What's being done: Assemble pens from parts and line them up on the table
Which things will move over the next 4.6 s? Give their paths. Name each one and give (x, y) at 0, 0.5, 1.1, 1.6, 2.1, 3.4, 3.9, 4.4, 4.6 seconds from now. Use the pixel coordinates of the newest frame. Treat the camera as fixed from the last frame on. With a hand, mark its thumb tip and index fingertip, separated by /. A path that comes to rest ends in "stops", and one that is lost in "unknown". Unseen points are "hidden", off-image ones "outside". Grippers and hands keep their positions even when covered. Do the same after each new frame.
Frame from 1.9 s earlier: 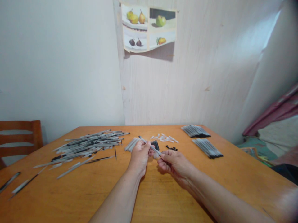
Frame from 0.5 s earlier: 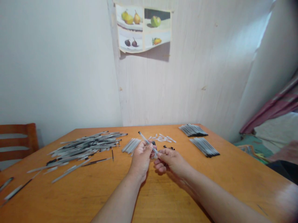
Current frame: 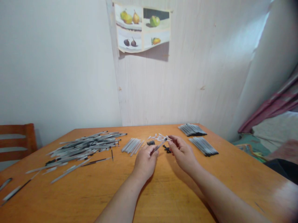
translucent pen with black tip: (160, 146) (161, 152) (175, 135) (206, 141) (207, 144) (207, 144) hidden hidden hidden
left hand: (158, 152)/(161, 149) (156, 154)/(159, 152) (149, 149)/(149, 142) (149, 147)/(148, 143) (148, 148)/(148, 144) (146, 146)/(146, 143) unknown
right hand: (170, 143)/(167, 139) (168, 153)/(166, 154) (186, 142)/(186, 145) (215, 147)/(215, 152) (213, 150)/(213, 153) (211, 146)/(210, 151) (192, 143)/(191, 147) (172, 146)/(173, 151) (167, 147)/(169, 152)

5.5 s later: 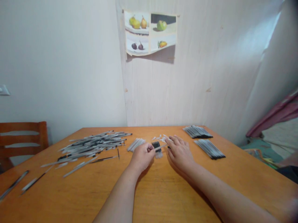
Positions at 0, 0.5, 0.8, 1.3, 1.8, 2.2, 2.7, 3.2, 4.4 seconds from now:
translucent pen barrel: (156, 149) (153, 143) (149, 145) (147, 146) (147, 146) (147, 146) (147, 146) (149, 148) (155, 150)
black ink refill: hidden hidden hidden (162, 146) (162, 146) (162, 146) (164, 147) (168, 150) (171, 147)
left hand: (154, 150)/(155, 152) (158, 145)/(159, 147) (149, 142)/(150, 145) (147, 142)/(147, 145) (147, 142)/(148, 145) (147, 142)/(147, 145) (148, 142)/(148, 145) (149, 143)/(150, 147) (154, 145)/(155, 145)
right hand: (169, 148)/(166, 141) (163, 153)/(162, 156) (167, 150)/(163, 143) (168, 154)/(163, 147) (167, 153)/(170, 155) (167, 153)/(170, 155) (172, 155)/(173, 157) (177, 160)/(178, 159) (167, 149)/(169, 154)

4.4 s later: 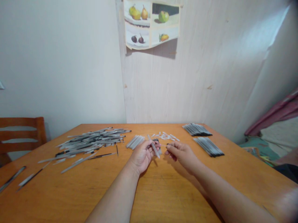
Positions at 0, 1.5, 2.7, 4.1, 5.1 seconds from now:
translucent pen barrel: (154, 147) (160, 150) (160, 154) (165, 155) (165, 155)
left hand: (153, 142)/(155, 142) (162, 152)/(161, 153) (165, 153)/(164, 155) (167, 158)/(167, 158) (167, 158)/(168, 159)
right hand: (167, 147)/(168, 151) (185, 137)/(188, 141) (179, 144)/(173, 143) (176, 150)/(176, 148) (175, 150)/(173, 149)

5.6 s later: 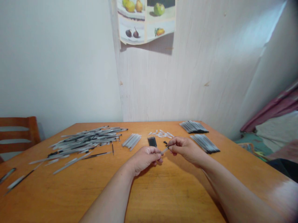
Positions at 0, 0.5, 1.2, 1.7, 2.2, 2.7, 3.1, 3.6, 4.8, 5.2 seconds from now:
small black pen tip: (168, 147) (167, 147) (168, 146) (168, 146) hidden hidden hidden hidden (166, 145) (163, 141)
left hand: (163, 156)/(164, 157) (163, 155)/(163, 157) (164, 157)/(163, 160) (163, 154)/(163, 157) (164, 156)/(164, 159) (164, 153)/(164, 158) (164, 154)/(164, 159) (163, 155)/(162, 157) (162, 154)/(162, 157) (161, 150)/(160, 151)
right hand: (170, 149)/(169, 147) (169, 148)/(168, 147) (166, 145)/(173, 154) (170, 141)/(170, 149) (167, 143)/(174, 153) (168, 144)/(171, 151) (168, 141)/(173, 151) (168, 144)/(172, 151) (166, 142)/(169, 148) (171, 137)/(171, 142)

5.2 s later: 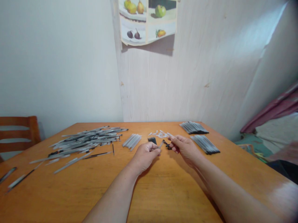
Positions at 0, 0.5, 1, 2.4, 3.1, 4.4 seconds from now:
translucent pen barrel: (159, 148) (146, 146) (144, 145) (145, 141) (147, 142) (149, 140)
small black pen tip: (163, 142) (147, 131) (145, 130) (134, 130) (137, 132) (141, 128)
left hand: (161, 150)/(160, 152) (149, 140)/(149, 142) (148, 138)/(148, 141) (145, 135)/(143, 137) (149, 137)/(147, 139) (151, 136)/(150, 135)
right hand: (172, 138)/(171, 142) (183, 137)/(182, 139) (177, 139)/(177, 140) (157, 153)/(158, 157) (157, 152)/(159, 155) (158, 149)/(159, 153)

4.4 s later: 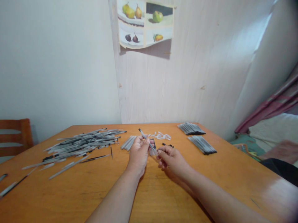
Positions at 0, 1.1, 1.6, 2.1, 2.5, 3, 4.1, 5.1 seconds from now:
translucent pen barrel: (149, 142) (164, 152) (203, 135) (208, 143) (206, 142) (207, 143) hidden hidden
left hand: (150, 138)/(149, 137) (160, 152)/(164, 149) (154, 148)/(155, 141) (152, 147)/(152, 142) stops
right hand: (157, 150)/(159, 155) (172, 153)/(174, 158) (211, 141)/(213, 148) (215, 147)/(215, 152) (213, 149)/(213, 153) (215, 149)/(213, 154) (198, 143)/(196, 147) (170, 144)/(171, 150)

